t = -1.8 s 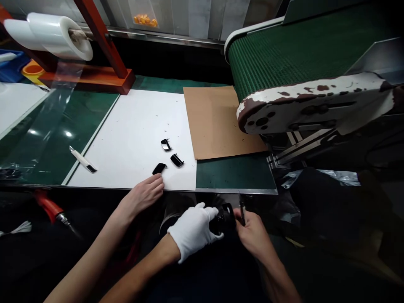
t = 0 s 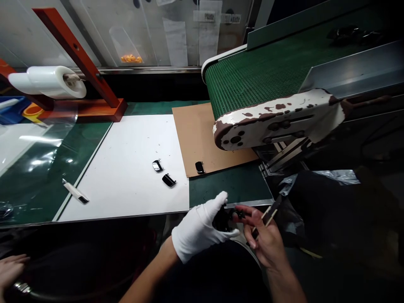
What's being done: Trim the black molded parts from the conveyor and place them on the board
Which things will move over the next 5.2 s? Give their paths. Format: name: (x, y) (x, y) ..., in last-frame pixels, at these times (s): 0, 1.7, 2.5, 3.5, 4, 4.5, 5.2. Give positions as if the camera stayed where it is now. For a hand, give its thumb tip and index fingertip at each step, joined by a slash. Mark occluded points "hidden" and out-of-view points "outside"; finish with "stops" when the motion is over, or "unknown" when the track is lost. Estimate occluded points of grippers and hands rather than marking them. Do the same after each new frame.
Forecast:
glossy black molded part: (222, 219) (227, 214) (227, 211) (236, 227) (237, 228) (238, 226) (233, 222)
slim trimming knife: (268, 217) (250, 203) hidden hidden hidden hidden (296, 234)
left hand: (236, 232)/(228, 192) (226, 215)/(232, 211) (240, 224)/(229, 184) (254, 246)/(234, 190) (254, 246)/(235, 192) (250, 243)/(234, 193) (245, 236)/(231, 193)
right hand: (249, 210)/(235, 209) (230, 205)/(227, 208) unknown

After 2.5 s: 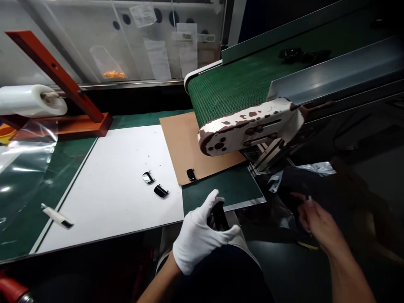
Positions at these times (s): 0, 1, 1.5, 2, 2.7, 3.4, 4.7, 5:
glossy black molded part: (219, 216) (227, 231) (228, 232) (229, 229) (225, 226) (223, 221) (220, 226) (218, 225)
left hand: (233, 227)/(218, 189) (245, 246)/(222, 195) (245, 246)/(224, 196) (242, 244)/(223, 198) (237, 238)/(221, 198) (238, 237)/(218, 194) (236, 240)/(219, 195) (232, 236)/(217, 195)

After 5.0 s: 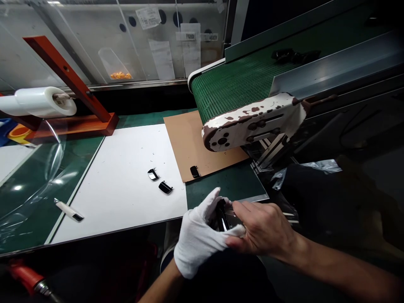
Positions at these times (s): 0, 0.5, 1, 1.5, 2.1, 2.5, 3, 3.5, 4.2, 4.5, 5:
glossy black molded part: (222, 216) (220, 216) (220, 223) (219, 226) (226, 232) (228, 232) (226, 229) (223, 227) (218, 221) (224, 226) (224, 227)
slim trimming knife: (288, 218) (289, 216) hidden hidden hidden hidden hidden hidden (258, 223) (256, 226) (251, 221)
left hand: (236, 227)/(221, 189) (236, 225)/(220, 189) (241, 246)/(215, 189) (244, 260)/(216, 190) (246, 251)/(226, 193) (245, 251)/(228, 196) (244, 245)/(225, 197) (235, 238)/(221, 200) (235, 228)/(219, 191) (229, 231)/(227, 198) (231, 231)/(227, 195)
right hand: (226, 243)/(239, 220) (225, 240)/(240, 221) (232, 269)/(234, 221) (241, 223)/(236, 230) (225, 282)/(236, 234) (230, 272)/(230, 231) (232, 264)/(229, 229) (227, 254)/(229, 231) (236, 226)/(231, 225) (232, 231)/(236, 238) (231, 229)/(236, 234)

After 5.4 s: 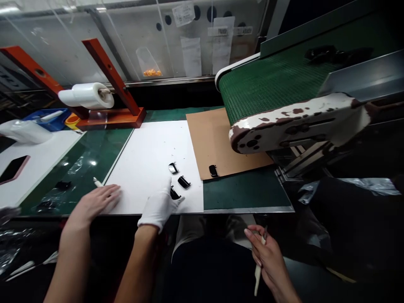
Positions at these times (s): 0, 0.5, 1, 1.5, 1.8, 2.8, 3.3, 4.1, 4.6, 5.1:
glossy black molded part: (213, 171) (213, 171) (213, 171) (213, 171) (213, 171) (213, 171) (213, 171) (238, 209) (245, 221) (240, 217)
glossy black molded part: (197, 208) (166, 192) (176, 199) (209, 222) (211, 225) (164, 191) stops
slim trimming knife: (260, 259) (251, 253) (245, 241) (235, 224) (234, 225) (244, 230) (252, 231) hidden hidden hidden
right hand: (247, 228)/(249, 231) (249, 241)/(243, 242) (231, 229)/(227, 226) (216, 234)/(218, 237) (218, 233)/(222, 242) (244, 221)/(236, 219) (246, 226)/(239, 224) (243, 248)/(266, 222) (244, 260)/(259, 222) (246, 253)/(255, 219)

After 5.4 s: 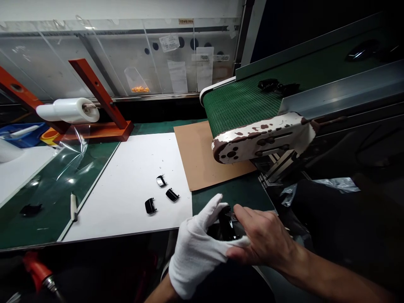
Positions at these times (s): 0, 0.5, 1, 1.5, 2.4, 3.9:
glossy black molded part: (227, 226) (223, 222) (220, 219) (222, 216) (234, 224) (225, 223)
left hand: (240, 240)/(220, 194) (237, 237)/(216, 195) (233, 234)/(215, 195) (234, 227)/(216, 195) (250, 246)/(228, 197) (241, 242)/(227, 196)
right hand: (227, 256)/(237, 226) (223, 252)/(234, 227) (221, 244)/(232, 227) (222, 239)/(234, 231) (230, 261)/(240, 235) (231, 253)/(233, 237)

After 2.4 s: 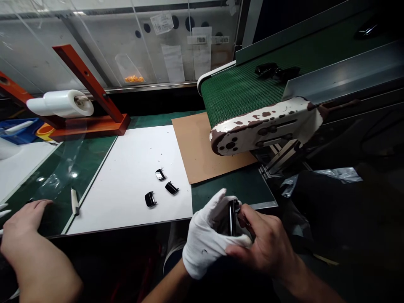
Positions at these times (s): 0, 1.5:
glossy black molded part: (232, 218) (222, 217)
left hand: (248, 239)/(226, 190) (240, 235)/(225, 189)
right hand: (227, 255)/(239, 228) (229, 247)/(231, 229)

